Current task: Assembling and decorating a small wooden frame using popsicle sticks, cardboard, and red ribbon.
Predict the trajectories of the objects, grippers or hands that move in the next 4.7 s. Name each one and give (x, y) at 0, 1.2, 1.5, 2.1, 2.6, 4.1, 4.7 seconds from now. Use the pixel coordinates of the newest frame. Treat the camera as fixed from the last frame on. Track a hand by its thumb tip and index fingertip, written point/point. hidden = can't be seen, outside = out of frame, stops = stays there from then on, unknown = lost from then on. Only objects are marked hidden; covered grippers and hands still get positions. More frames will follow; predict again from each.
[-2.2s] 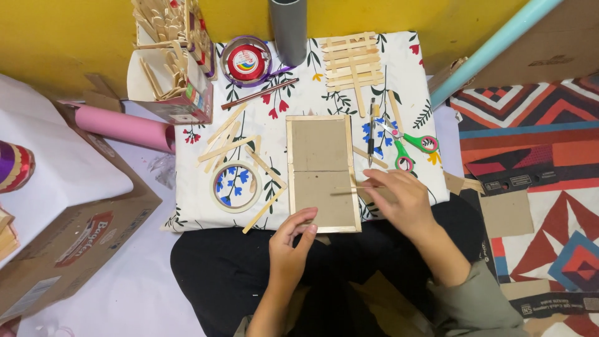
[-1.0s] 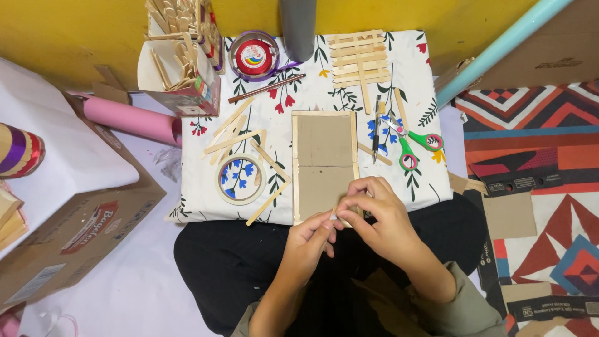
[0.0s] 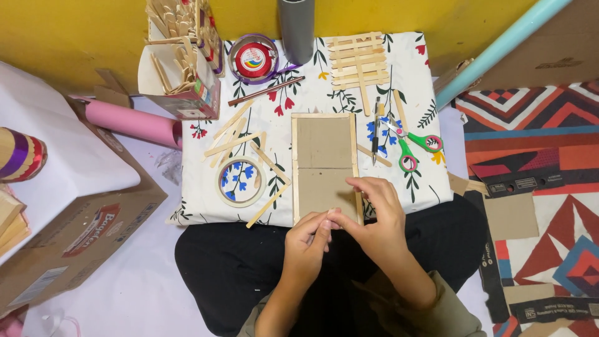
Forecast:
trimmed popsicle stick with tape: (330, 220) (331, 218) (333, 221) (336, 224) (330, 231) (329, 234) (339, 219)
left hand: (328, 222)/(339, 212) (336, 225)/(334, 217) (338, 229)/(335, 212) (339, 235)/(334, 226) (343, 230)/(339, 224) (345, 235)/(337, 223) (342, 227)/(344, 212)
right hand: (330, 216)/(348, 182) (348, 213)/(339, 198) (346, 219)/(341, 216) (349, 221)/(342, 224) (352, 223)/(346, 221) (351, 224)/(347, 225) (351, 215)/(345, 215)

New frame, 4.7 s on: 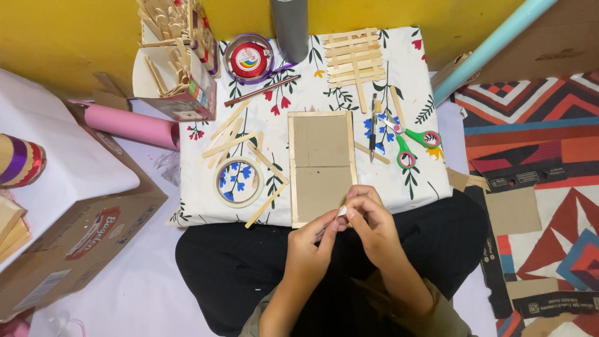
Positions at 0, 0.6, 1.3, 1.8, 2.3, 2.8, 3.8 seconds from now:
trimmed popsicle stick with tape: (335, 218) (323, 220) (328, 210) (343, 242) (344, 232) stops
left hand: (338, 226)/(340, 211) (319, 213)/(322, 213) (304, 219)/(289, 193) (344, 251)/(344, 242) (340, 245)/(344, 234) (341, 240)/(343, 232) (344, 245)/(346, 234)
right hand: (348, 213)/(342, 214) (406, 179)/(390, 165) (358, 221)/(358, 217) (351, 243)/(351, 230) (357, 236)/(355, 233) (354, 230)/(353, 226) (359, 233)/(356, 233)

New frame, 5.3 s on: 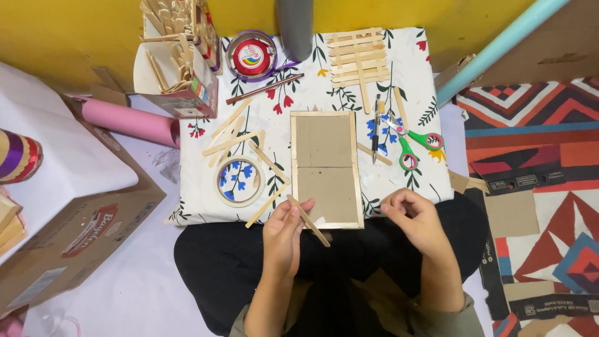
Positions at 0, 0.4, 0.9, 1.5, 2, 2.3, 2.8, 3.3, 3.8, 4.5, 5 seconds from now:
trimmed popsicle stick with tape: (309, 221) (328, 218) (349, 177) (319, 168) (319, 167) (320, 166) (324, 166) (325, 167) (321, 167) (317, 165) (307, 163)
left hand: (295, 207)/(301, 205) (325, 212)/(328, 215) (322, 222)/(325, 220) (270, 185)/(272, 178) (282, 170)/(294, 168) (282, 174)/(296, 170) (283, 175)/(297, 170) (285, 175)/(297, 170) (295, 178)/(292, 164) stops
right hand: (383, 208)/(392, 215) (339, 233)/(329, 232) (360, 186)/(360, 176) (325, 169)/(327, 165) (325, 168)/(326, 165) (325, 167)/(328, 164) (363, 162)/(361, 156) (350, 172)/(351, 164) (338, 168)/(341, 164) (325, 163)/(331, 160) (312, 153)/(318, 152)

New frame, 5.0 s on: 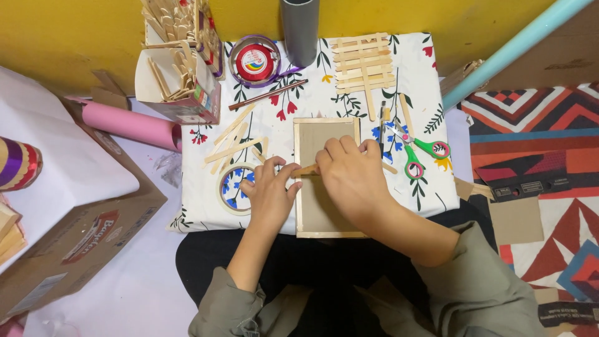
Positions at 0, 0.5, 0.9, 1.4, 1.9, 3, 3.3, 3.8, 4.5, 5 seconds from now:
trimmed popsicle stick with tape: (312, 169) (328, 171) stops
left hand: (299, 185)/(297, 170) (298, 184)/(292, 165) (299, 185)/(293, 171) (299, 183)/(297, 177) (299, 184)/(298, 177) (301, 182)/(300, 176) (298, 183)/(299, 179) (287, 190)/(298, 176) (286, 191)/(297, 175) (288, 195)/(295, 179)
right hand: (318, 160)/(324, 159) (348, 173)/(351, 167) (344, 175)/(348, 170) (345, 175)/(347, 170) (353, 180)/(357, 163) (377, 171)/(357, 177) (385, 168)/(362, 169) (377, 170)/(357, 177) (379, 171)/(359, 174) (379, 172)/(366, 171)

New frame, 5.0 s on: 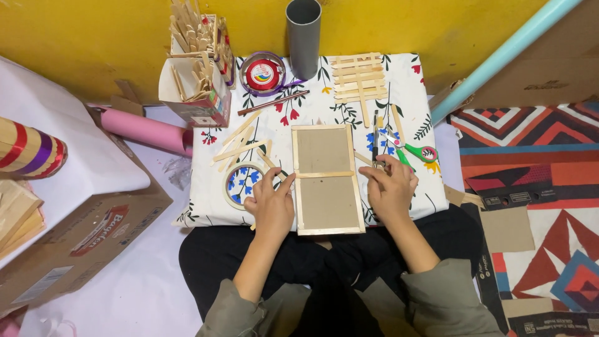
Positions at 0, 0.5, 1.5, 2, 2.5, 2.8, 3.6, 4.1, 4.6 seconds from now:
trimmed popsicle stick with tape: (325, 174) (323, 176) (333, 189) (330, 192) (328, 193) (327, 191) (328, 187) (325, 182) (324, 183)
left hand: (287, 192)/(294, 178) (294, 191)/(287, 175) (301, 192)/(295, 183) (301, 195)/(298, 191) (298, 196)/(296, 193) (297, 195)/(295, 191) (298, 191)/(293, 186) stops
right hand: (371, 173)/(359, 172) (355, 177)/(358, 173) (367, 189)/(362, 185) (363, 191)/(359, 188) (360, 193)/(356, 193) (360, 192)/(355, 191) (362, 182)/(360, 175) (352, 184)/(357, 168) (351, 187)/(354, 172)

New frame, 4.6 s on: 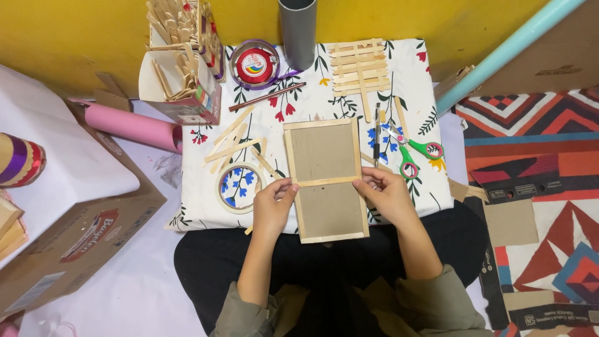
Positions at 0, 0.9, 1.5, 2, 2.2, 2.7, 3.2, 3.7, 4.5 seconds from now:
white tape roll: (240, 188) (240, 188) (240, 188) (240, 188) (240, 188) (240, 188) (234, 189) (315, 204) (407, 175)
pale popsicle stick: (249, 230) (249, 230) (249, 230) (249, 230) (249, 230) (259, 204) (258, 203) (258, 203) (272, 185)
left hand: (297, 188)/(292, 182) (298, 194)/(291, 177) (301, 205)/(290, 189) (281, 231)/(284, 223) (279, 229)/(279, 209) (283, 221)/(272, 192) (253, 212)/(246, 201) (317, 234)/(320, 225) (277, 181)/(271, 177)
right hand: (355, 185)/(358, 169) (363, 181)/(361, 166) (373, 194)/(375, 187) (360, 233)/(355, 239) (363, 231)/(355, 233) (366, 230)/(358, 232) (376, 232)/(370, 235) (351, 245)/(347, 211) (413, 198)/(412, 186)

